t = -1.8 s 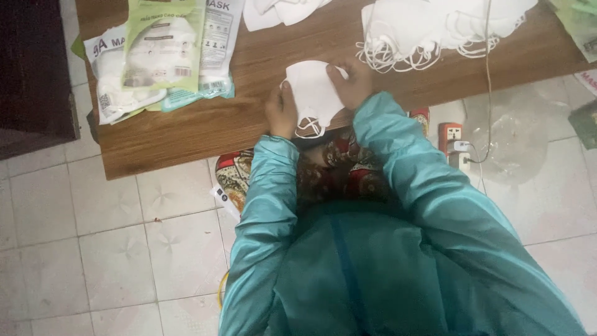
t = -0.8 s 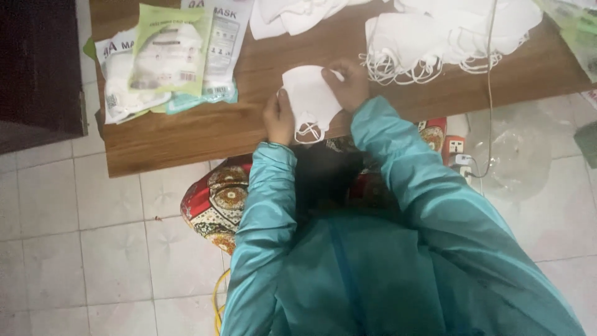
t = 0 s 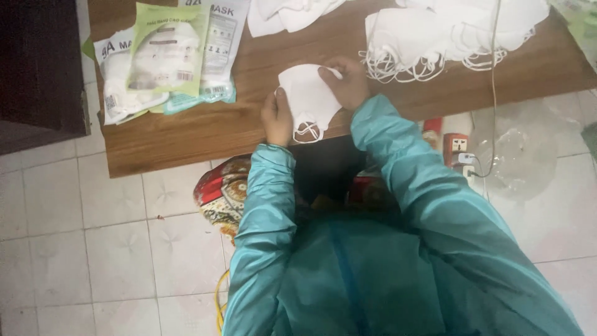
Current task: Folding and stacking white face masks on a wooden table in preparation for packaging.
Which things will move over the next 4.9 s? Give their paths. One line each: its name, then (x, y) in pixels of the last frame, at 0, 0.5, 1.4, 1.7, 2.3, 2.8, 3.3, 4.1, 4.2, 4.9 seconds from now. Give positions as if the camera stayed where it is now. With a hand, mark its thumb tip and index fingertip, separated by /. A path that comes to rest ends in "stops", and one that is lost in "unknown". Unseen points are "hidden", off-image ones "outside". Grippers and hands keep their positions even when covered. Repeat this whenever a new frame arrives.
stack of white face masks: (309, 96) (308, 98) (312, 92) (314, 95) (311, 89) (316, 87) (322, 90) (315, 92) (315, 93) (320, 87)
white face mask: hidden hidden hidden hidden hidden hidden (398, 29) (320, 81) stops
left hand: (279, 91)/(286, 104) (273, 87)/(279, 87) (275, 76)/(294, 81) (289, 80)/(297, 77) (290, 78)/(297, 75) (296, 77)/(282, 62) (300, 80)/(302, 71) (296, 81)/(301, 75) (301, 80)/(301, 71) (306, 81)/(299, 64)
right hand: (320, 68)/(323, 68) (319, 69)/(320, 64) (324, 67)/(325, 62) (325, 68)/(324, 63) (332, 72)/(335, 66) (363, 47)/(360, 44) (405, 45)/(400, 46) (319, 94)/(316, 95) (318, 100)/(318, 98) (398, 42)/(396, 36)

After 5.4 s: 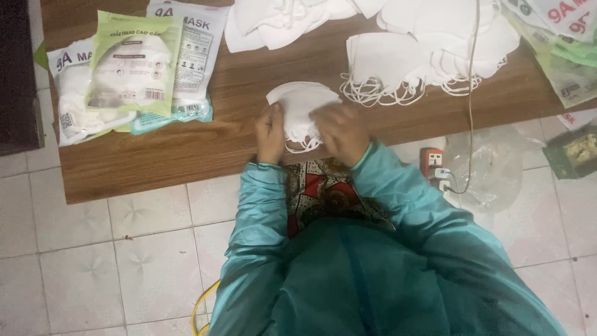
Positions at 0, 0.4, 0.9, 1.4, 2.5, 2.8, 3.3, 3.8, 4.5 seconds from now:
stack of white face masks: (300, 112) (305, 112) (306, 109) (306, 107) (315, 107) (315, 107) (324, 107) (320, 108) (317, 110)
white face mask: (381, 56) (381, 56) (377, 53) (321, 101) (313, 107) hidden hidden hidden hidden
white face mask: hidden hidden hidden (377, 55) (381, 49) (314, 106) (313, 108) (312, 109) hidden
white face mask: hidden hidden hidden hidden hidden (381, 54) (381, 54) (378, 54) (317, 103)
left hand: (276, 106)/(285, 103) (285, 103)/(288, 99) (287, 109)/(283, 89) (280, 103)/(290, 97) (286, 105)/(288, 96) (281, 103)/(288, 95) (289, 104)/(288, 95) (284, 105)/(288, 92) (287, 104)/(290, 97)
right hand: (316, 125)/(309, 118) (353, 87)/(352, 78) (379, 71)/(376, 60) (335, 108)/(326, 96) (391, 62)/(386, 52) (317, 120)/(309, 114) (367, 78)/(368, 67) (377, 79)/(379, 80) (326, 113)/(324, 109)

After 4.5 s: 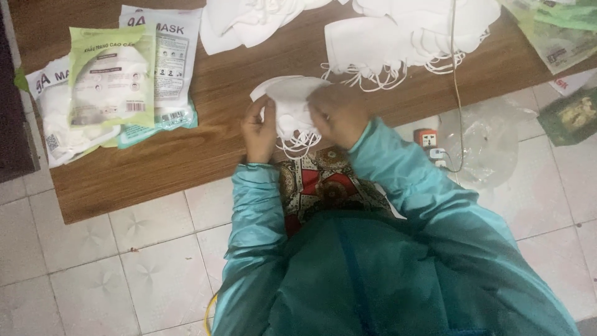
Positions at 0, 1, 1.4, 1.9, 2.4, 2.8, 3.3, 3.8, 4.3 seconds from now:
stack of white face masks: (290, 108) (279, 90) (251, 75) stops
stack of white face masks: hidden hidden (301, 114) (326, 127) (311, 110) (315, 115) (316, 116) (317, 111) (323, 110)
white face mask: (298, 99) (282, 86) hidden hidden hidden hidden hidden hidden hidden
white face mask: (359, 42) (354, 40) (349, 72) (346, 70) (370, 61) (325, 107) (320, 110) (318, 108) (324, 108)
left hand: (270, 102)/(272, 95) (254, 82)/(254, 79) (278, 109)/(285, 116) (301, 119)/(308, 111) (286, 108)/(278, 98) (292, 98)/(296, 90) (286, 100)/(294, 92) (292, 104)/(280, 84) (294, 105)/(298, 97)
right hand: (310, 107)/(308, 104) (344, 67)/(367, 69) (353, 78)/(348, 74) (350, 79)/(372, 47) (382, 69)/(385, 66) (330, 101)/(338, 95) (326, 107)/(332, 95) (352, 65)/(354, 61) (349, 44)/(373, 17)

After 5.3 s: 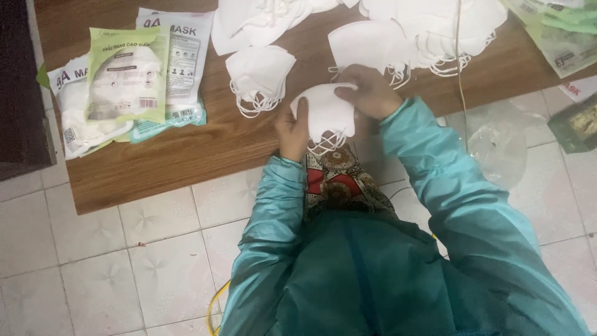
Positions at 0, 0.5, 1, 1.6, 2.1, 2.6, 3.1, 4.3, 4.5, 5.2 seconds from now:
white face mask: (360, 44) (360, 44) (353, 45) (354, 46) (332, 110) (333, 111) (331, 111) hidden hidden hidden
white face mask: hidden hidden hidden hidden (375, 46) (370, 46) (373, 50) (332, 111) (332, 111) hidden
white face mask: hidden hidden hidden hidden hidden hidden hidden (367, 47) (369, 48) (323, 106)
right hand: (335, 91)/(336, 83) (358, 49)/(377, 25) (359, 55)/(382, 23) (364, 47)/(378, 34) (331, 103)/(339, 81) (383, 63)/(384, 56) (394, 53)/(391, 51) (382, 63)/(385, 61) (384, 57)/(381, 50) (323, 129)/(327, 124)

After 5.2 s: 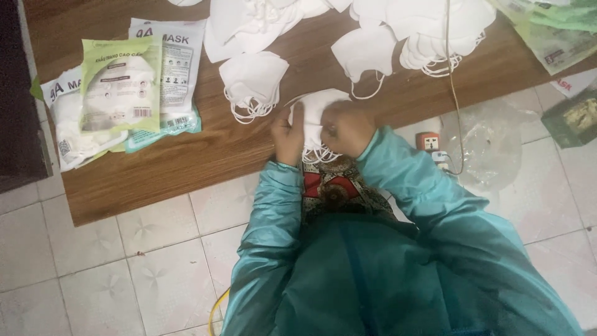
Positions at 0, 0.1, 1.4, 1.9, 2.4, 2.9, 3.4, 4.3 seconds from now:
stack of white face masks: (314, 118) (315, 117) (325, 116) (325, 119) (312, 116) (325, 116) stops
white face mask: (364, 51) (364, 51) (355, 49) (341, 71) (316, 108) (326, 111) (329, 112) hidden
white face mask: hidden hidden hidden (366, 49) (366, 49) (355, 49) (353, 55) (324, 109)
left hand: (300, 102)/(304, 101) (301, 104)/(304, 101) (300, 107)/(301, 98) (300, 108)/(301, 100) (288, 108)/(295, 100) (300, 108)/(291, 93) (300, 109)/(302, 100) (304, 107)/(297, 95)
right hand: (319, 130)/(322, 125) (322, 130)/(323, 123) (364, 59)/(369, 58) (355, 76)/(355, 79) (319, 124)/(323, 122) (365, 68)/(364, 63) (367, 63)/(369, 61) (326, 110)/(336, 84)

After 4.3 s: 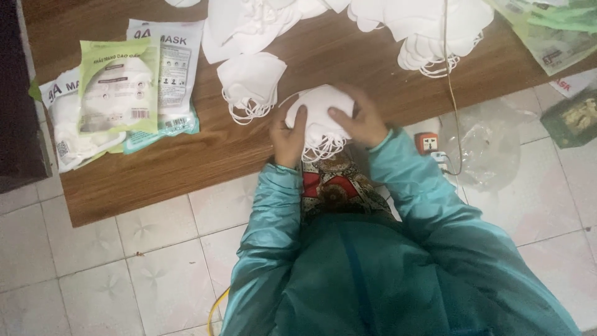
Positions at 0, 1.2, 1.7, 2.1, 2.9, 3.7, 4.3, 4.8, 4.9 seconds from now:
stack of white face masks: (322, 117) (322, 123) (324, 123) (307, 141) (307, 138) (324, 127) (320, 124) (314, 120) (309, 121)
white face mask: (251, 76) (251, 76) (251, 76) (245, 76) (248, 75) (322, 72) (319, 116) (312, 114) (309, 115)
left hand: (304, 107)/(297, 95) (301, 113)/(300, 104) (301, 113)/(302, 104) (300, 114)/(301, 103) (300, 113)/(300, 105) (299, 112)/(299, 103) stops
right hand: (326, 110)/(335, 84) (344, 101)/(348, 86) (322, 63)/(322, 53) (258, 82)/(265, 49) (264, 79)/(267, 60) (353, 50)/(347, 42) (328, 97)/(334, 84) (328, 114)/(336, 91) (309, 132)/(318, 102)

